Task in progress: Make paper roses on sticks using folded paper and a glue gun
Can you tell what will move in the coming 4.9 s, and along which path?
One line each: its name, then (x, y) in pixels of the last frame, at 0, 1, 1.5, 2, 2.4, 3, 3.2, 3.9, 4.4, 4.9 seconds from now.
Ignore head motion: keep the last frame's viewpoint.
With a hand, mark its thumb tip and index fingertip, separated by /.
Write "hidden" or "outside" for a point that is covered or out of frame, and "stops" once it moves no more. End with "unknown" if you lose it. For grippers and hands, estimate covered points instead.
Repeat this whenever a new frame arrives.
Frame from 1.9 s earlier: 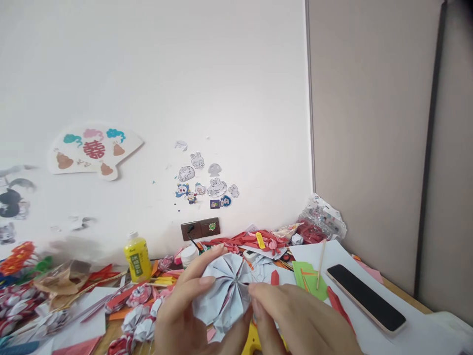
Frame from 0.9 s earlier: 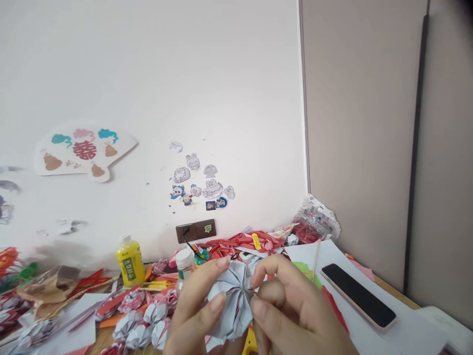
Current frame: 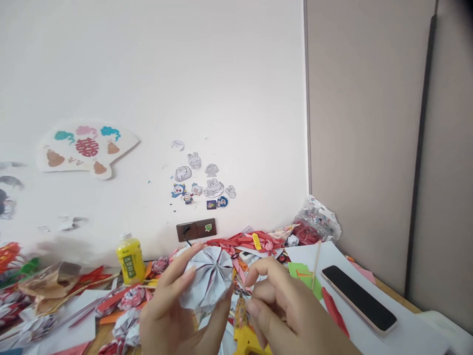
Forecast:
white and pink paper rose: (208, 276) (193, 259) (204, 262) (226, 259) (227, 257) (233, 257) (237, 271) (244, 321) (249, 328) (250, 317)
thin wire stem: hidden (232, 269) (240, 262) (250, 254) (244, 240) (242, 242) (237, 250) (249, 281) (251, 287) (251, 283)
left hand: (225, 286)/(205, 272) (214, 259)/(186, 246) (226, 265)/(198, 248) (209, 256)/(212, 249) (200, 244)/(188, 248) (204, 245)/(204, 244) (212, 248)/(213, 246) (245, 275)/(254, 281) (247, 280)/(254, 289) (252, 280)/(252, 300)
right hand: (246, 297)/(243, 292) (262, 296)/(253, 283) (270, 283)/(262, 287) (272, 254)/(270, 257) (275, 237)/(265, 239) (276, 227)/(275, 230) (277, 227)/(277, 231) (249, 258)/(241, 256) (246, 259)/(244, 264) (247, 258)/(245, 265)

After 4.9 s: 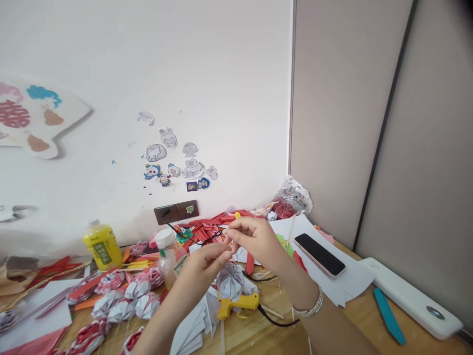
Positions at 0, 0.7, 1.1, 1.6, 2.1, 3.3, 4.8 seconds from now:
white and pink paper rose: (231, 282) (237, 291) (238, 300) (243, 284) (242, 270) (244, 248) (213, 256)
thin wire stem: (231, 254) (237, 250) (237, 252) (239, 249) (242, 243) (256, 218) hidden
left hand: (233, 252)/(233, 269) (242, 272)/(239, 273) (245, 281)/(237, 280) (249, 273)/(244, 274) (244, 261)/(248, 262) (244, 243)/(242, 236) (216, 235)/(219, 246)
right hand: (228, 233)/(225, 240) (237, 221)/(236, 230) (236, 223)/(235, 234) (238, 222)/(236, 230) (241, 222)/(237, 235) (260, 206)/(256, 209) (221, 247)/(219, 245)

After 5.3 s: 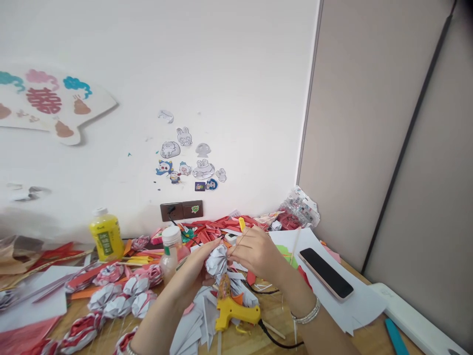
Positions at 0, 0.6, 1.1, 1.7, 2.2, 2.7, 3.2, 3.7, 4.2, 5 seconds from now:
white and pink paper rose: (217, 260) (217, 258) (223, 254) (227, 247) (231, 249) (229, 244) (231, 250) (229, 245) (230, 245) (219, 242)
thin wire stem: hidden hidden (244, 216) (250, 212) (252, 214) (254, 215) (248, 215) (250, 204) (252, 210) (235, 237)
right hand: (227, 254)/(231, 259) (231, 251)/(231, 262) (233, 245)/(234, 260) (241, 241)/(247, 255) (241, 239)/(253, 252) (244, 239)/(254, 254) (244, 238)/(254, 252) (243, 238)/(256, 253) (242, 233)/(247, 248) (238, 238)/(232, 248)

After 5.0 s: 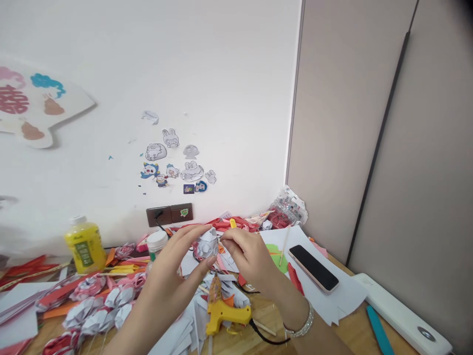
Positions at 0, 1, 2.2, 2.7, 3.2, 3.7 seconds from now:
white and pink paper rose: (206, 246) (202, 247) (200, 226) (193, 227) (230, 226) (231, 229)
left hand: (212, 254)/(213, 227) (213, 252)/(207, 227) (216, 242)/(210, 260) (202, 242)/(199, 259) (221, 246)/(224, 252) (212, 252)/(221, 249)
right hand: (226, 240)/(220, 250) (228, 246)/(217, 251) (220, 239)/(220, 260) (211, 254)/(212, 234) (229, 233)/(230, 212) (233, 232)/(227, 216)

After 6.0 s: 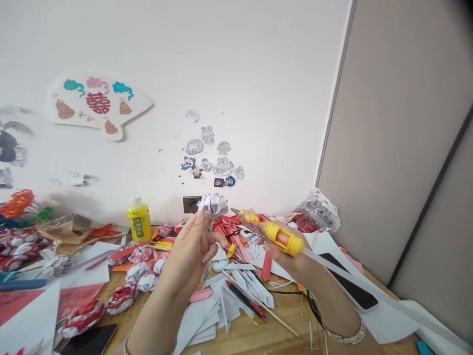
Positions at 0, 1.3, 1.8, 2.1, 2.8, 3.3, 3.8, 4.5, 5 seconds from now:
yellow hot glue gun: (275, 234) (270, 253) (272, 256) (269, 258) (265, 269) (261, 272) (262, 274) (264, 269) (262, 273)
left hand: (208, 210)/(219, 210) (213, 212)/(225, 212) (214, 212)/(223, 214) (212, 213)/(221, 215) (209, 213)/(222, 218) (207, 212)/(215, 221) (204, 210)/(217, 222) (206, 211)/(216, 224) (201, 210)/(216, 216)
right hand: (266, 244)/(262, 242) (258, 254)/(267, 264) (258, 255)/(268, 269) (256, 259)/(268, 267) (257, 260)/(270, 272) (260, 264)/(255, 261) (253, 267)/(257, 271) (258, 260)/(266, 272) (256, 264)/(254, 261)

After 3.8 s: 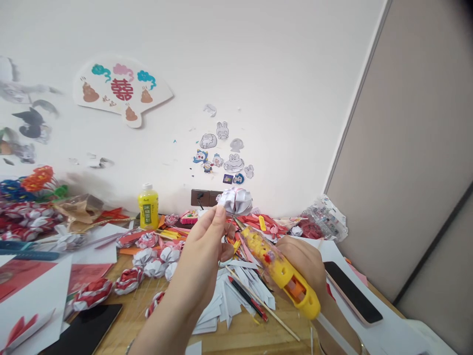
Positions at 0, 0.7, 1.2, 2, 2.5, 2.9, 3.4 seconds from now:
white and pink paper rose: (234, 201) (236, 202) (237, 203) (226, 197) (238, 203) (252, 209) (245, 214)
thin wire stem: hidden hidden hidden (222, 219) (234, 224) (248, 230) (261, 227)
yellow hot glue gun: (281, 270) (281, 266) (280, 270) (257, 257) (262, 274) stops
left hand: (226, 201)/(235, 215) (228, 203)/(234, 216) (223, 201)/(235, 209) (217, 197)/(227, 201) (229, 203)/(237, 208) (246, 211)/(250, 216) (248, 211)/(242, 196)
right hand: (268, 263)/(271, 268) (273, 257)/(279, 270) (271, 260)/(269, 258) (264, 259)/(264, 257) (247, 246)/(243, 240) (247, 241)/(244, 247) (266, 235)/(261, 246)

